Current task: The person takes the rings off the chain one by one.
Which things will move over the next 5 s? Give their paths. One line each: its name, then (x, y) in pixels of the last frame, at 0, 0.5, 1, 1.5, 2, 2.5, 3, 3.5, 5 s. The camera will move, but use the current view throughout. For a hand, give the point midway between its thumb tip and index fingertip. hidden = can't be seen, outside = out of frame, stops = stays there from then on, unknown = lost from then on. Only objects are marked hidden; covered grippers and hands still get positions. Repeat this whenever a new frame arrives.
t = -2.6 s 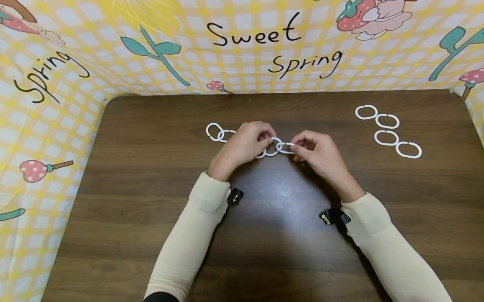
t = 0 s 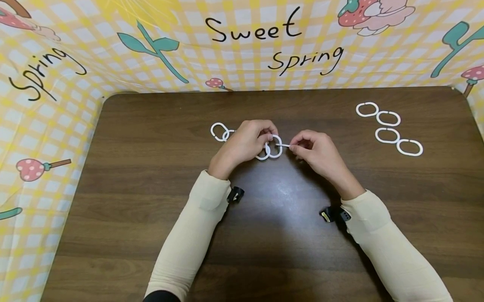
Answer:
white plastic ring: (286, 145) (288, 145) (302, 142) (330, 137) (353, 131) (363, 126) stops
right hand: (281, 148) (285, 146) (299, 142) (328, 137) (351, 128) (361, 120) (362, 120) (362, 120) (295, 137)

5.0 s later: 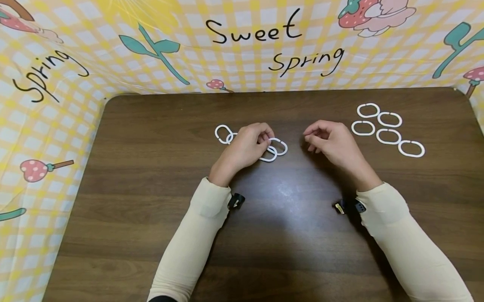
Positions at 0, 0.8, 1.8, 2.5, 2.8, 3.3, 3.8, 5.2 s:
right hand: (296, 138) (277, 145) (277, 145) (281, 143) stops

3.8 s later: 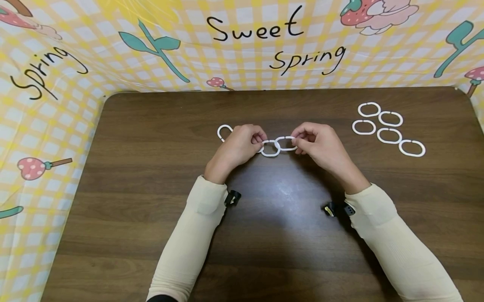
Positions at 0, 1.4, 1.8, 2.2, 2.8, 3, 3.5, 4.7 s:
left hand: (256, 143) (263, 141) (263, 141) (265, 141) (266, 142) (266, 141) (267, 141) (271, 142)

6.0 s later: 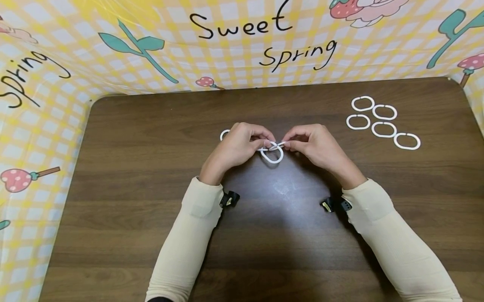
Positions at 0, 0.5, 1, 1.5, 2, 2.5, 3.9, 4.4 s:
white plastic ring: (278, 146) (282, 145) (297, 141) (317, 137) (351, 128) (388, 120) (411, 125) (409, 126)
right hand: (275, 145) (279, 144) (294, 138) (315, 133) (347, 124) (386, 115) (410, 119) (411, 118)

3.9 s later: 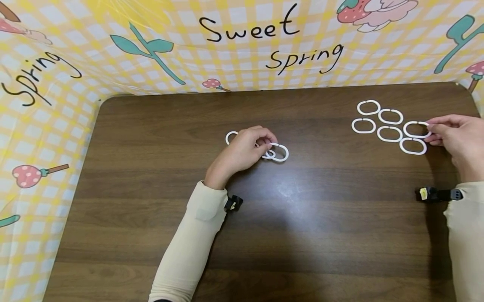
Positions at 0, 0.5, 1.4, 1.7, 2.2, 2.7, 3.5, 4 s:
right hand: (416, 123) (417, 123) (347, 125) (322, 131) (298, 139) (281, 144) (279, 146) (276, 145)

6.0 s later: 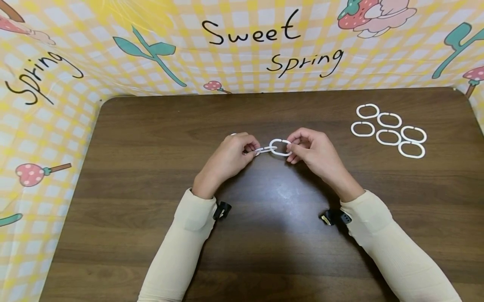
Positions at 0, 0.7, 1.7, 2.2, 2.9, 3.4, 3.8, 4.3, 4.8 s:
chain of white plastic rings: (262, 149) (266, 151) (267, 152) (267, 153) (268, 154) stops

